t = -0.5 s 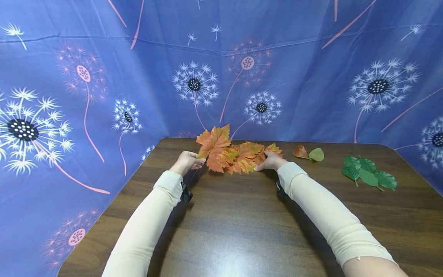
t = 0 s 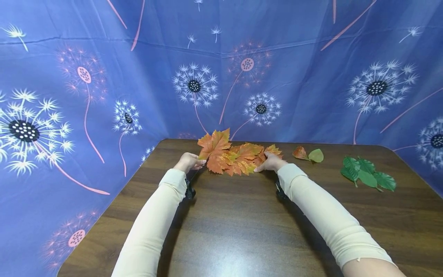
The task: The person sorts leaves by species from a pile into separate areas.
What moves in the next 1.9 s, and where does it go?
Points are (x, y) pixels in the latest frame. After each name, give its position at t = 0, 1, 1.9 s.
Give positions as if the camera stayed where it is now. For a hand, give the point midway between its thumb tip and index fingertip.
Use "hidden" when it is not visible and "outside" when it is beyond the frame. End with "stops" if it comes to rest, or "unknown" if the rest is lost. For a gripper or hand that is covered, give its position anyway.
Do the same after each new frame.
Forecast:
left hand: (209, 162) (203, 165) (199, 165)

